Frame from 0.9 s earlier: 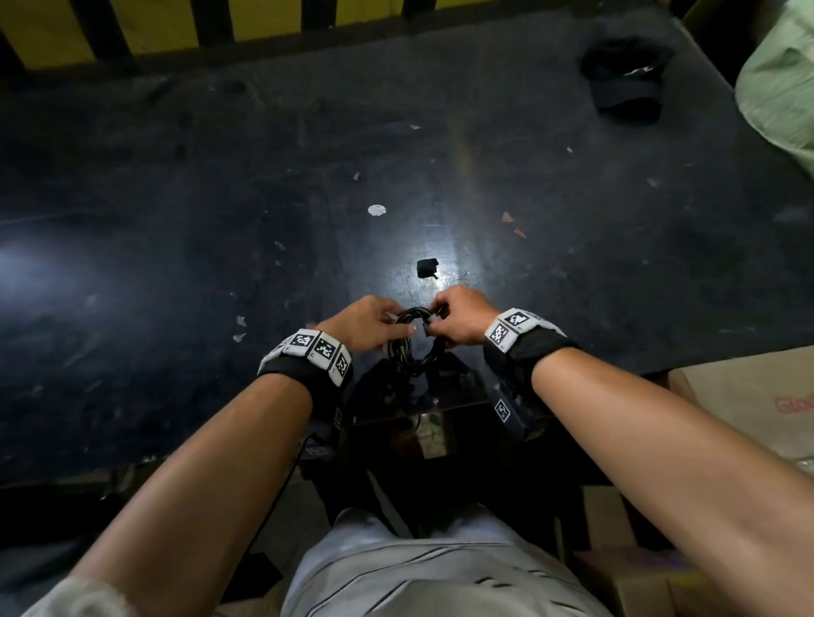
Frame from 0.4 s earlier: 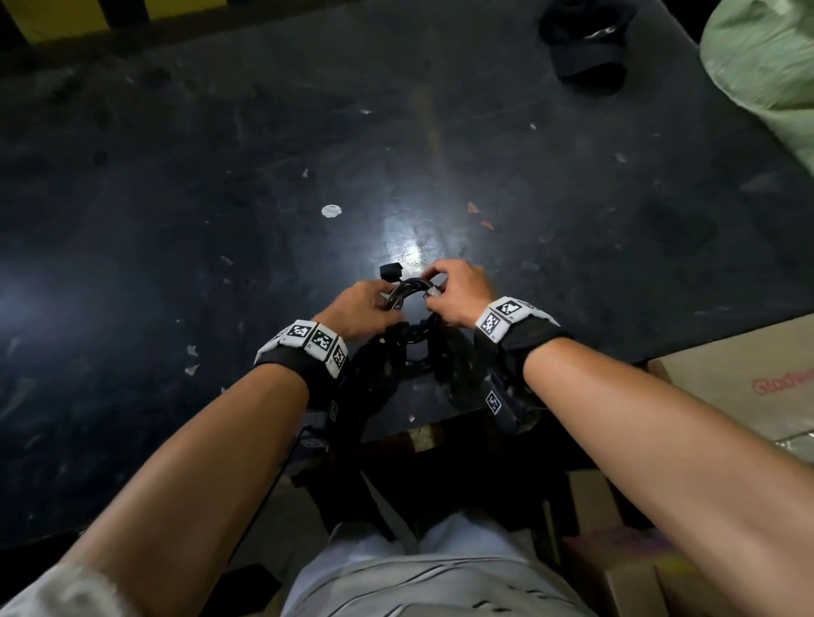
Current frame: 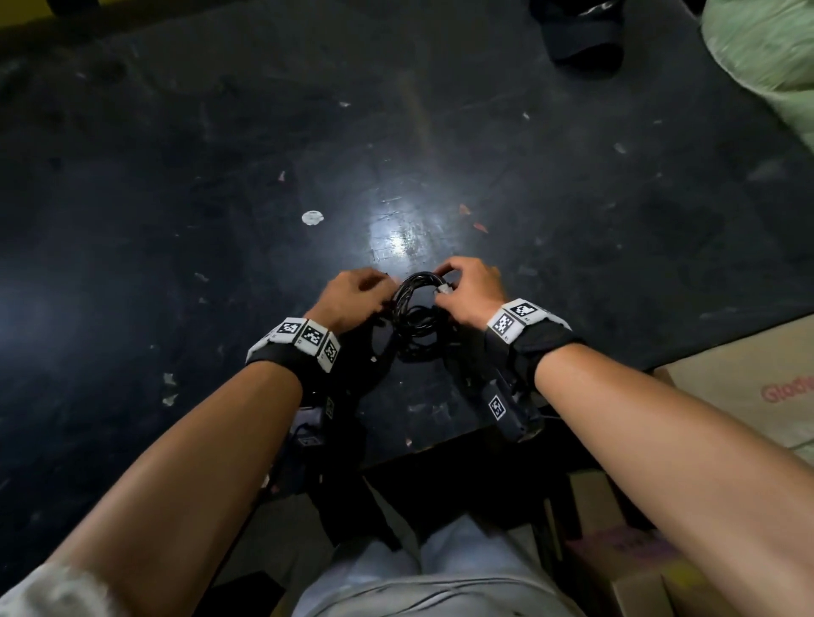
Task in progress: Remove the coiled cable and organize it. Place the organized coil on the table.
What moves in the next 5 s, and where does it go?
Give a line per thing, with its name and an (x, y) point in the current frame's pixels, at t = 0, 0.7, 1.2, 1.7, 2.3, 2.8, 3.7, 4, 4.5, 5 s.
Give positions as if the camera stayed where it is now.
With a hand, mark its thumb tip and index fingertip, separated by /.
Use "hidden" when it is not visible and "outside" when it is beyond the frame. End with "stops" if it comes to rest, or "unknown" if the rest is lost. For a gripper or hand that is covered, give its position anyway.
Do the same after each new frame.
coiled black cable: (420, 305) (398, 304) (327, 360) (299, 400) (288, 401) (284, 406) (275, 418) (272, 429) (276, 443) (289, 442)
small black cable strap: (372, 293) (359, 306) hidden hidden (270, 403) (266, 412) (258, 417) hidden hidden hidden
left hand: (401, 286)/(393, 287) (367, 319)/(369, 322) (309, 386)/(314, 390) (273, 414)/(277, 406) (260, 428)/(271, 393) (265, 431)/(271, 400) (266, 419)/(240, 400) (266, 430)/(247, 431) (259, 433)/(261, 443) (254, 436)/(272, 430)
right hand: (435, 298)/(432, 281) (416, 294)/(409, 272) (336, 342)/(316, 323) (302, 380)/(279, 364) (299, 372)/(280, 358) (301, 378)/(283, 363) (287, 407)/(270, 380) (295, 417)/(272, 426) (292, 433)/(256, 436) (304, 434)/(275, 430)

